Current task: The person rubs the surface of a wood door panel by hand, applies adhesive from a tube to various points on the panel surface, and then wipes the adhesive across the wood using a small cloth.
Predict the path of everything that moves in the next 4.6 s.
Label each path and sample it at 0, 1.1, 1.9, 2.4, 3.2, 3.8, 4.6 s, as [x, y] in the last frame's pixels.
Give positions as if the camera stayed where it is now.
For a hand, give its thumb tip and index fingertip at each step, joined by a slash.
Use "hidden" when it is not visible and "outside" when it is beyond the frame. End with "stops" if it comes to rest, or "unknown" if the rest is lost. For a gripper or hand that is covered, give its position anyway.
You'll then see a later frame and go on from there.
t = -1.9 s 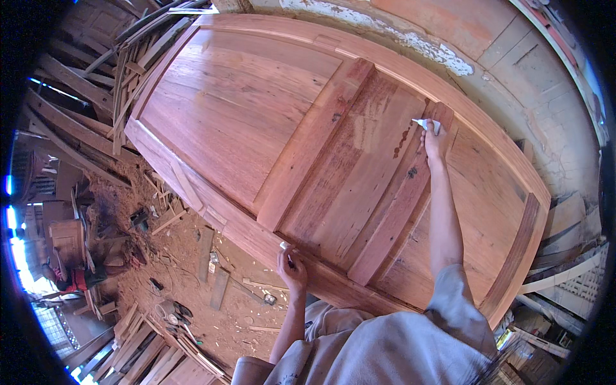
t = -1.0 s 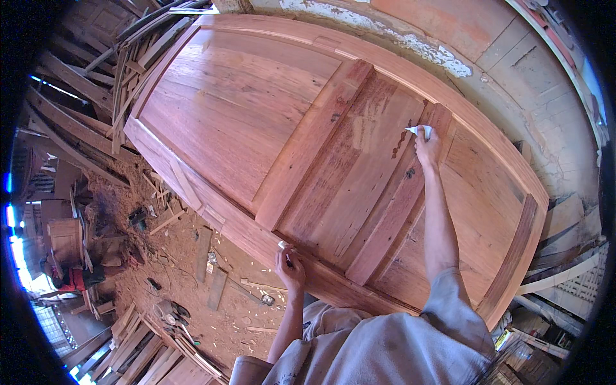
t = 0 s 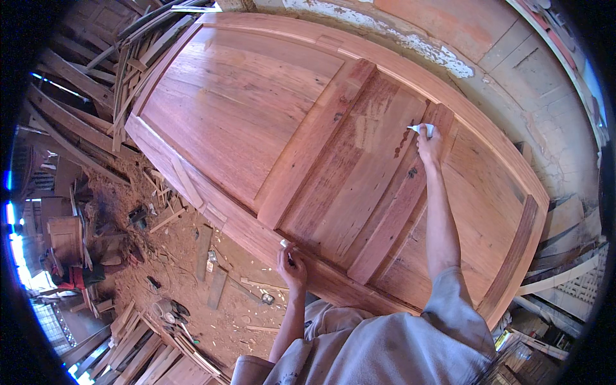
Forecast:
small white glue bottle: [423, 129] [417, 125] [423, 129] [423, 129] [381, 240] [376, 291] [429, 363]
left hand: [291, 253]/[293, 246] [292, 252]/[293, 247] [292, 254]/[293, 246] [294, 251]/[295, 246] [292, 250]/[294, 242] [295, 306]/[299, 299] [326, 292]/[327, 291]
right hand: [421, 123]/[420, 128] [415, 120]/[417, 125] [421, 122]/[419, 126] [421, 123]/[420, 127] [390, 239]/[378, 240] [384, 290]/[373, 289] [433, 365]/[427, 361]

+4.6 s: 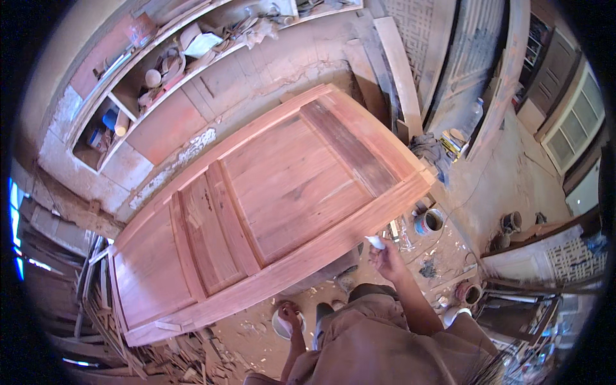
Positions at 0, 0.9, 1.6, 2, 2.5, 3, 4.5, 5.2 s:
small white glue bottle: [376, 242] [421, 188] [398, 179] [399, 182] [399, 182] [399, 181] [399, 178] [392, 162]
small translucent white bottle cap: hidden hidden [345, 339] [332, 302] [336, 304] [343, 301] [345, 297] [345, 295]
left hand: [287, 305]/[288, 304] [321, 333]/[322, 330] [348, 338]/[342, 336] [334, 304]/[331, 302] [337, 305]/[334, 303] [342, 303]/[340, 301] [344, 302]/[342, 299] [350, 302]/[345, 299]
right hand: [382, 238]/[372, 243] [425, 183]/[420, 188] [396, 178]/[398, 181] [398, 181]/[401, 184] [398, 180]/[400, 184] [398, 180]/[401, 183] [399, 175]/[399, 179] [390, 160]/[390, 164]

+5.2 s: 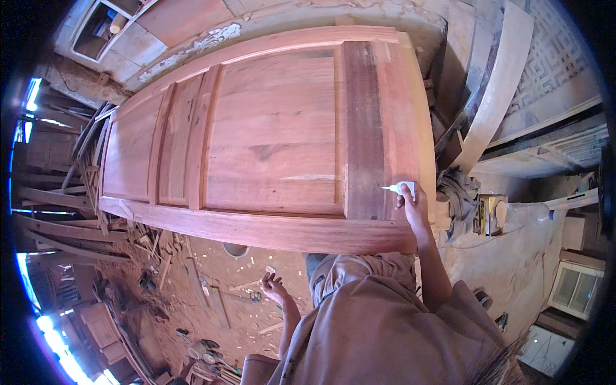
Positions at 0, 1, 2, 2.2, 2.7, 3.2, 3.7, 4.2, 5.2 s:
small white glue bottle: [402, 189] [399, 187] [389, 185] [381, 184] [380, 183] [380, 185] [381, 184] [407, 126] [383, 108]
small translucent white bottle cap: [269, 270] [268, 270] [267, 270] [267, 270] [266, 270] [266, 271] [267, 271] [264, 284] [241, 279]
left hand: [269, 280]/[268, 274] [266, 279]/[268, 273] [268, 278]/[271, 274] [268, 279]/[271, 275] [269, 279]/[270, 275] [269, 279]/[270, 274] [270, 278]/[272, 274] [270, 287]/[267, 280] [238, 276]/[238, 277]
right hand: [402, 185]/[400, 188] [398, 183]/[397, 186] [387, 182]/[386, 183] [379, 181]/[379, 183] [376, 182]/[377, 184] [376, 183]/[377, 186] [379, 182]/[379, 184] [415, 123]/[409, 125] [381, 105]/[381, 110]

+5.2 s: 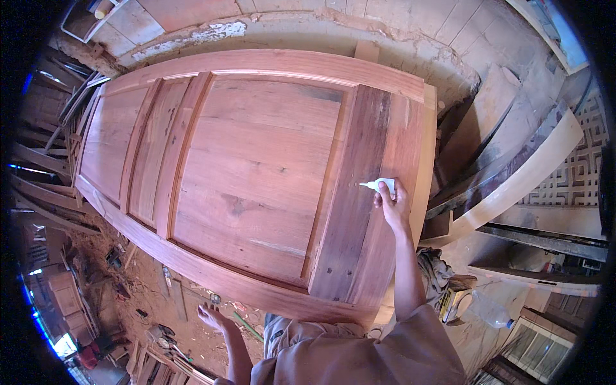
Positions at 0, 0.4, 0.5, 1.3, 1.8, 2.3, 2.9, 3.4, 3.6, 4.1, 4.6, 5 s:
small white glue bottle: [382, 185] [377, 186] [376, 185] [372, 182] [372, 183] [376, 179] [376, 175] [375, 176] [376, 176] [408, 131] [400, 114] [399, 113]
small translucent white bottle cap: [204, 307] [196, 290] stops
left hand: [201, 305]/[201, 304] [194, 287]/[195, 287] unknown
right hand: [381, 182]/[379, 185] [376, 184]/[375, 186] [375, 183]/[375, 186] [370, 180]/[370, 183] [370, 180]/[370, 184] [374, 175]/[373, 178] [375, 172]/[374, 176] [374, 172]/[374, 176] [374, 172]/[374, 176] [410, 127]/[404, 130] [400, 108]/[398, 112] [399, 107]/[398, 113]

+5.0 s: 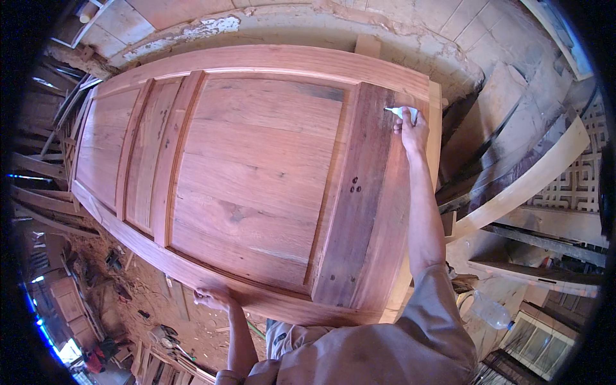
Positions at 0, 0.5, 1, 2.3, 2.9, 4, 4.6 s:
small white glue bottle: [404, 114] [404, 111] [406, 112] [395, 109] [395, 106] [406, 105] [416, 114]
right hand: [404, 107]/[403, 113] [404, 105]/[402, 111] [406, 105]/[404, 112] [395, 103]/[394, 109] [394, 100]/[393, 106] [409, 100]/[405, 104] [417, 109]/[414, 113]

